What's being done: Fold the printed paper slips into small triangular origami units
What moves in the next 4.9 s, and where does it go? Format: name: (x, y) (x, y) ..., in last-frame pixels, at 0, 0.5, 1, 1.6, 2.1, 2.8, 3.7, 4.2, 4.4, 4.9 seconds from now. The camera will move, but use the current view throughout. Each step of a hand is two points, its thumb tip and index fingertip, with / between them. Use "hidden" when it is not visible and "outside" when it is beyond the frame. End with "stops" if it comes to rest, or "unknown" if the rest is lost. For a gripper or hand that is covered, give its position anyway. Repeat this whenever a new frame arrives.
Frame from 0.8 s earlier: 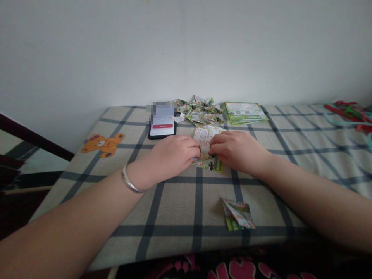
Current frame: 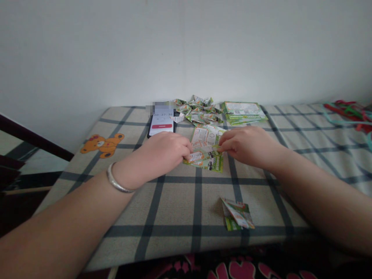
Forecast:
green and white printed paper slip: (202, 157) (202, 156) (202, 155) (202, 154) (201, 153) (200, 152) (206, 148) (204, 149) (204, 148) (201, 147)
left hand: (184, 155)/(190, 160) (183, 154)/(187, 161) (190, 153)/(193, 153) (197, 154)/(202, 141) (196, 155)/(203, 142) (196, 155)/(207, 139) (198, 150)/(203, 148) (198, 157)/(196, 156) (195, 156)/(194, 155) (188, 149)/(187, 150)
right hand: (229, 148)/(221, 153) (231, 147)/(224, 153) (216, 146)/(214, 142) (212, 151)/(209, 149) (211, 149)/(207, 144) (211, 150)/(209, 148) (212, 147)/(214, 149) (210, 154)/(212, 154) (209, 156)/(210, 155) (213, 151)/(207, 146)

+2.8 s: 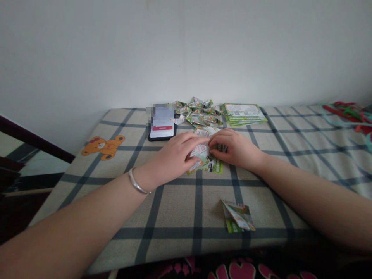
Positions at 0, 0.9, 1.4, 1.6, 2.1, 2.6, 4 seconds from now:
left hand: (197, 157)/(208, 141) (199, 153)/(204, 151) (198, 159)/(197, 158) (196, 158)/(194, 157) (188, 152)/(188, 153) (192, 153)/(192, 156) (197, 160)/(199, 158)
right hand: (211, 152)/(210, 150) (213, 149)/(214, 151) (210, 156)/(212, 156) (210, 158)/(211, 157) (214, 153)/(208, 149) (213, 153)/(207, 151) (211, 158)/(213, 158)

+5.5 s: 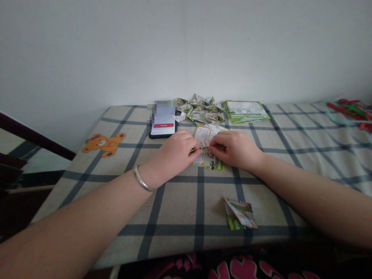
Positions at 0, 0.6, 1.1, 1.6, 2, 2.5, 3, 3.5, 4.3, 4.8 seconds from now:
left hand: (201, 151)/(193, 155) (200, 149)/(195, 153) (199, 150)/(195, 153) (198, 150)/(202, 149) (202, 153)/(207, 153) (202, 154)/(207, 151) (201, 155)/(207, 152) (202, 156)/(206, 152) (197, 157)/(205, 160) (195, 158)/(204, 160)
right hand: (213, 148)/(214, 151) (208, 148)/(211, 150) (209, 149)/(211, 150) (212, 150)/(211, 149) (214, 146)/(210, 147) (217, 145)/(212, 144) (223, 143)/(220, 145) (217, 153)/(209, 155) (215, 155)/(211, 158) (220, 151)/(220, 156)

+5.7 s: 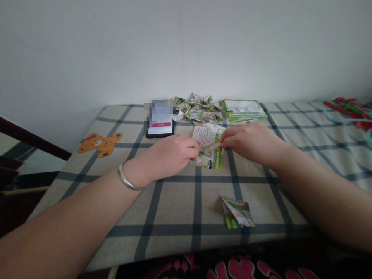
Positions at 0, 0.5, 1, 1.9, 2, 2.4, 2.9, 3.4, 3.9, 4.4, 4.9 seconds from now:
green and white printed paper slip: (207, 150) (207, 150) (207, 149) (207, 147) (207, 147) (207, 146) (209, 145) (205, 145) (204, 147) (203, 143) (203, 141)
left hand: (192, 156)/(197, 163) (188, 154)/(193, 164) (190, 154)/(195, 158) (198, 158)/(203, 140) (199, 159)/(204, 139) (198, 155)/(207, 138) (197, 148)/(208, 143) (198, 149)/(198, 149) (199, 151)/(196, 151) (195, 145)/(196, 148) (197, 143)/(196, 147)
right hand: (228, 144)/(226, 148) (233, 142)/(227, 147) (226, 139)/(224, 140) (215, 147)/(213, 143) (215, 148)/(213, 144) (213, 146)/(211, 141) (212, 146)/(212, 147) (209, 148)/(208, 148) (208, 150)/(206, 149) (213, 143)/(210, 145) (210, 146)/(206, 144)

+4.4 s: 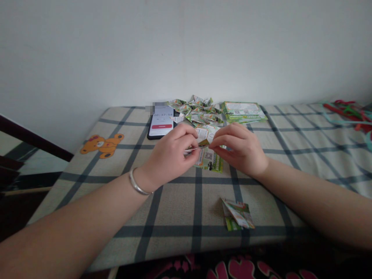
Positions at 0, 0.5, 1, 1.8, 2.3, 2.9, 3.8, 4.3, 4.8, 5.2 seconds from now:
green and white printed paper slip: (204, 145) (204, 143) (205, 145) (205, 147) (206, 146) (206, 144) (204, 144) (204, 137) stops
left hand: (196, 147)/(196, 150) (198, 146)/(197, 149) (200, 149)/(200, 155) (202, 152)/(201, 155) (201, 151)/(200, 154) (200, 151)/(198, 152) (198, 148)/(197, 142) (192, 148)/(197, 131) (195, 148)/(200, 148) (195, 148)/(199, 146)
right hand: (213, 146)/(211, 147) (211, 148)/(207, 147) (209, 150)/(208, 149) (208, 151)/(208, 152) (210, 149)/(211, 150) (208, 149)/(206, 140) (213, 146)/(210, 146) (217, 138)/(217, 141) (215, 136)/(220, 133) (209, 147)/(205, 144)

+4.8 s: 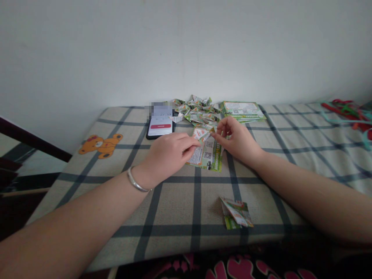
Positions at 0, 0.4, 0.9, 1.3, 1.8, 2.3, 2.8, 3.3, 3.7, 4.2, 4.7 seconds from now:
green and white printed paper slip: (202, 135) (201, 136) (199, 139) (200, 142) stops
right hand: (214, 135)/(218, 132) (208, 146)/(204, 144) (203, 155)/(201, 147) (204, 154)/(202, 149) (209, 148)/(207, 148) (208, 145)/(208, 146) (210, 142)/(212, 141) (210, 143)/(206, 142) (208, 144)/(207, 145) stops

